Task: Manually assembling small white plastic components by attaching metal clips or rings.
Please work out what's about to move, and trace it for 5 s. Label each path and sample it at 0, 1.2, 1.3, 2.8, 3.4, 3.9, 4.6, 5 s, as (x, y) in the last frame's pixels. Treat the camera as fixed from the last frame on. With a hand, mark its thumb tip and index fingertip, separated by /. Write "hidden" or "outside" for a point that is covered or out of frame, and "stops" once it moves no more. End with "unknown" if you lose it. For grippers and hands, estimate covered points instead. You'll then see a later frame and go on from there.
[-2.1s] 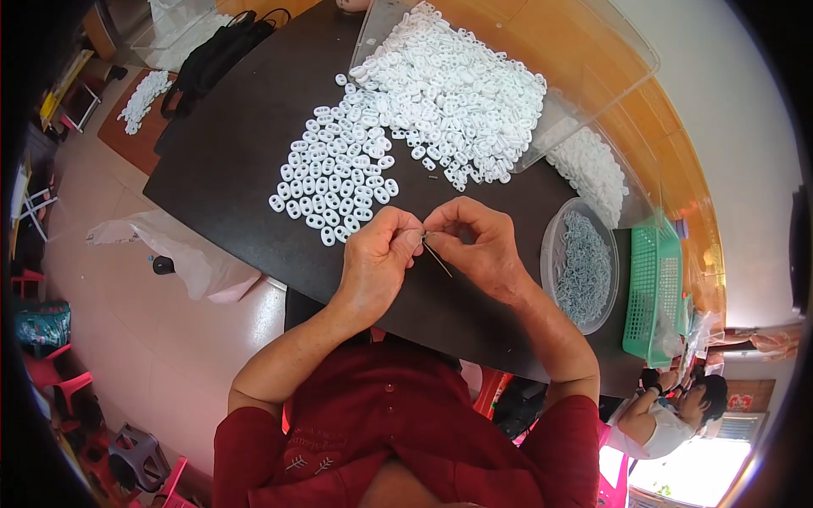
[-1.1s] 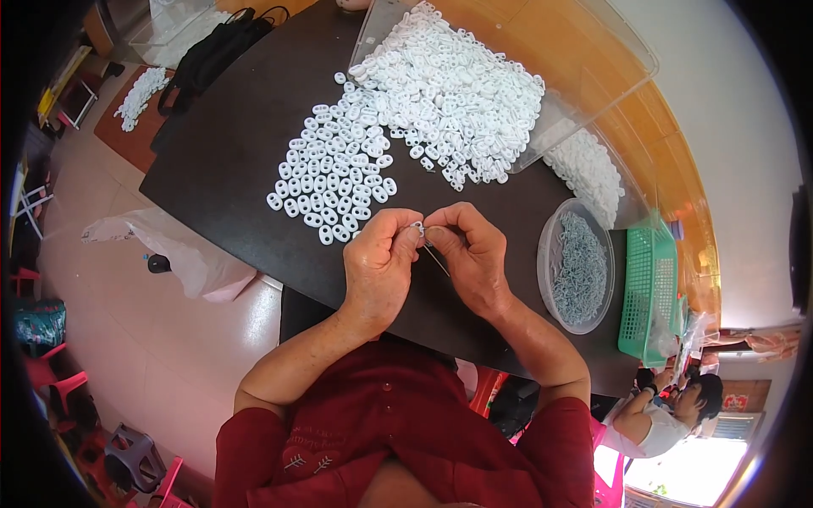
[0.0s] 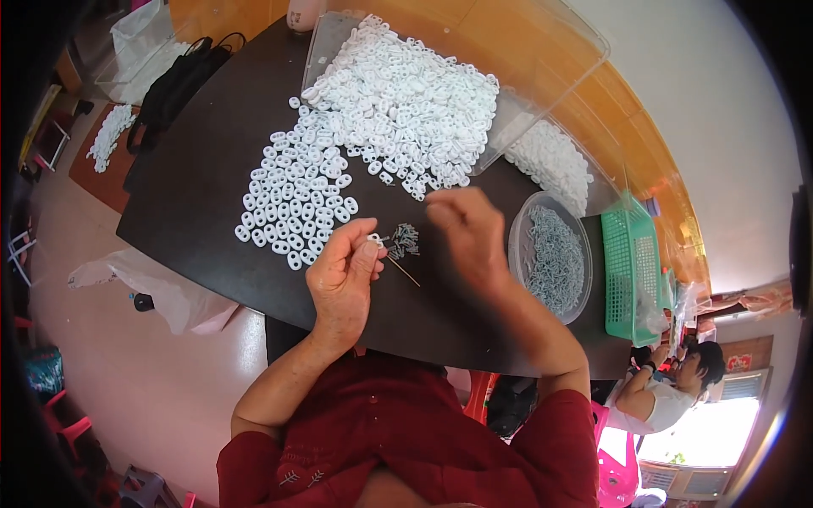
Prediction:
small white plastic insert: (375, 239) (367, 235) (366, 235) (379, 251) (388, 257) stops
small metal spring: (385, 237) (376, 232) (376, 232) hidden hidden (393, 254) (392, 253) hidden
white oval two-hole plastic shell: hidden (389, 212) (390, 216) (390, 246) (410, 245) (402, 247) (400, 247) (395, 251)
left hand: (374, 245)/(377, 229) (367, 239)/(372, 229) (366, 237)/(371, 228) (375, 253)/(382, 237) (384, 260)/(390, 245) (383, 261)/(386, 244) (383, 260)/(386, 243) (388, 257)/(386, 235)
right hand: (438, 208)/(437, 199) (393, 216)/(400, 205) (394, 220)/(401, 210) (401, 247)/(391, 241) (416, 243)/(406, 230) (412, 247)/(400, 235) (410, 246)/(400, 233) (405, 249)/(398, 238)

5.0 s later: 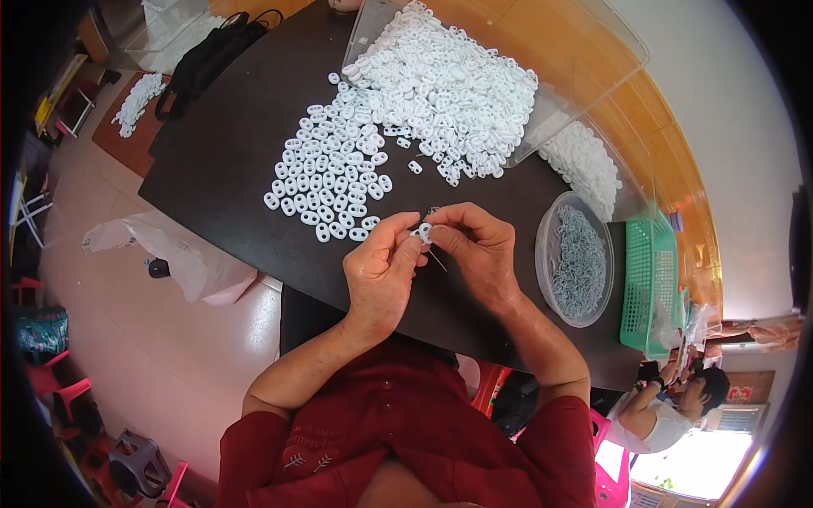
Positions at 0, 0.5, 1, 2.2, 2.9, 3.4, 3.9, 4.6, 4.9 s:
small white plastic insert: (415, 235) (420, 236) (421, 236) (424, 249) (417, 250) (414, 252) stops
white oval two-hole plastic shell: (424, 232) (426, 232) (427, 231) (427, 240) (419, 239) (414, 242) stops
left hand: (417, 239)/(417, 217) (419, 238)/(419, 214) (414, 235)/(416, 213) (420, 248)/(423, 222) (404, 247)/(411, 227) (401, 250)/(405, 227) stops
right hand: (435, 232)/(429, 220) (439, 237)/(433, 219) (429, 249)/(432, 217) (424, 257)/(432, 226) (418, 258)/(426, 227) (415, 262)/(421, 229) (424, 249)/(419, 232) stops

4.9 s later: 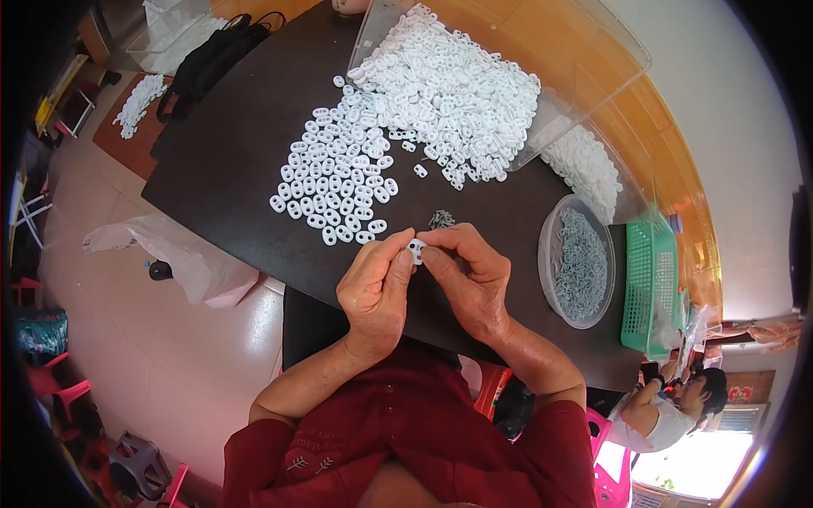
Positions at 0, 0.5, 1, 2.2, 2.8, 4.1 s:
small white plastic insert: (417, 259) (417, 256) (417, 256) (419, 259) (647, 164) hidden
white oval two-hole plastic shell: (417, 248) (418, 246) (418, 248) (419, 256) (647, 164) hidden
left hand: (407, 252)/(408, 233) (408, 255)/(415, 232) (407, 254)/(412, 232) (403, 259)/(412, 243) (401, 233)/(404, 212) (393, 174)/(400, 165)
right hand: (429, 254)/(425, 238) (418, 266)/(423, 234) (417, 266)/(425, 236) (418, 265)/(429, 246) (649, 171)/(653, 164) (451, 246)/(451, 238)

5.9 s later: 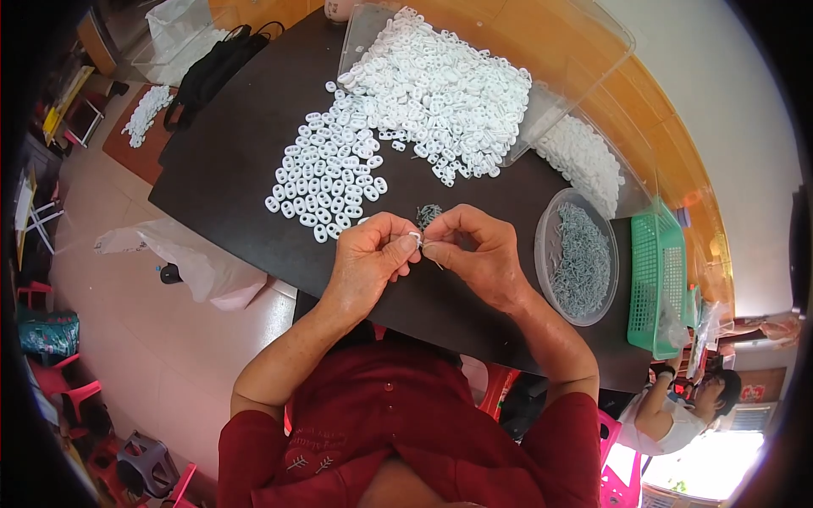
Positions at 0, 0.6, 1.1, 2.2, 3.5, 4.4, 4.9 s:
small white plastic insert: (415, 237) (413, 244) (405, 233) (400, 223) (392, 218) stops
small metal spring: (422, 241) (420, 245) (412, 236) (413, 225) (403, 219) hidden hidden
white oval two-hole plastic shell: hidden hidden hidden hidden (414, 212) (408, 223) (404, 229)
left hand: (415, 235)/(418, 239) (415, 245)/(415, 247) (404, 234)/(410, 227) (398, 226)/(402, 217) (390, 219)/(397, 215) stops
right hand: (429, 249)/(430, 237) (423, 250)/(426, 235) (422, 236)/(419, 229) (434, 147)/(434, 143) (420, 219)/(423, 205) (415, 229)/(412, 216) (413, 234)/(409, 217)

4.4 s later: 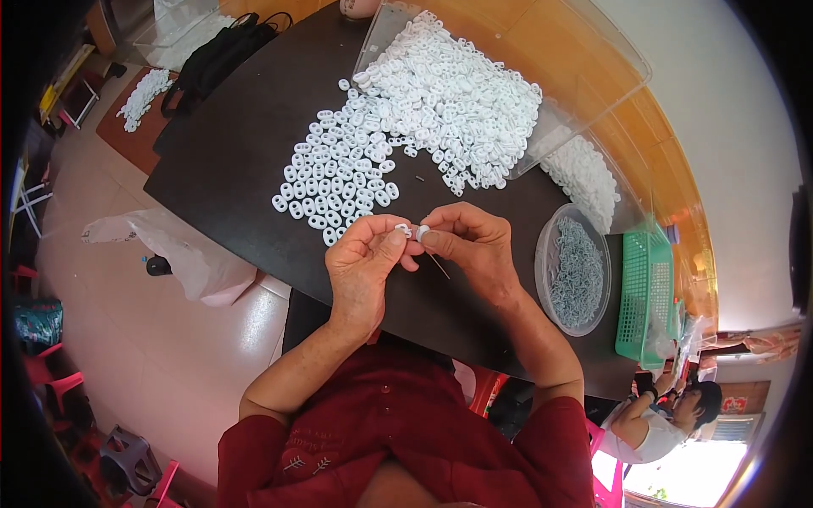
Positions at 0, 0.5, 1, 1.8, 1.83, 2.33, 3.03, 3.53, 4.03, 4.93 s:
small white plastic insert: (403, 230) (404, 230) (402, 229) (410, 239) stops
left hand: (399, 227)/(407, 225) (403, 232)/(410, 224) (397, 229)/(404, 225) (407, 238)/(412, 230) stops

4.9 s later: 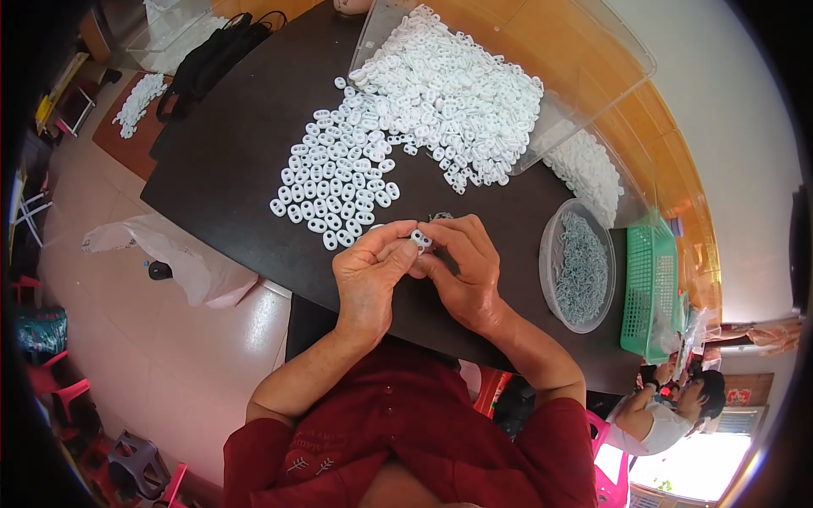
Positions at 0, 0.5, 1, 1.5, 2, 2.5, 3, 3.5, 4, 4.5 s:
small white plastic insert: (417, 244) (419, 249) (421, 251) (423, 252) (419, 256) (417, 253) (417, 254) (418, 259) stops
white oval two-hole plastic shell: (420, 239) (421, 240) (421, 241) (424, 242) (419, 249) (418, 242) (419, 244) (418, 252) stops
left hand: (411, 244)/(414, 227) (409, 247)/(413, 225) (411, 250)/(417, 225) (415, 254)/(420, 224) (412, 258)/(417, 233) (411, 256)/(416, 226) (411, 256)/(415, 227) stops

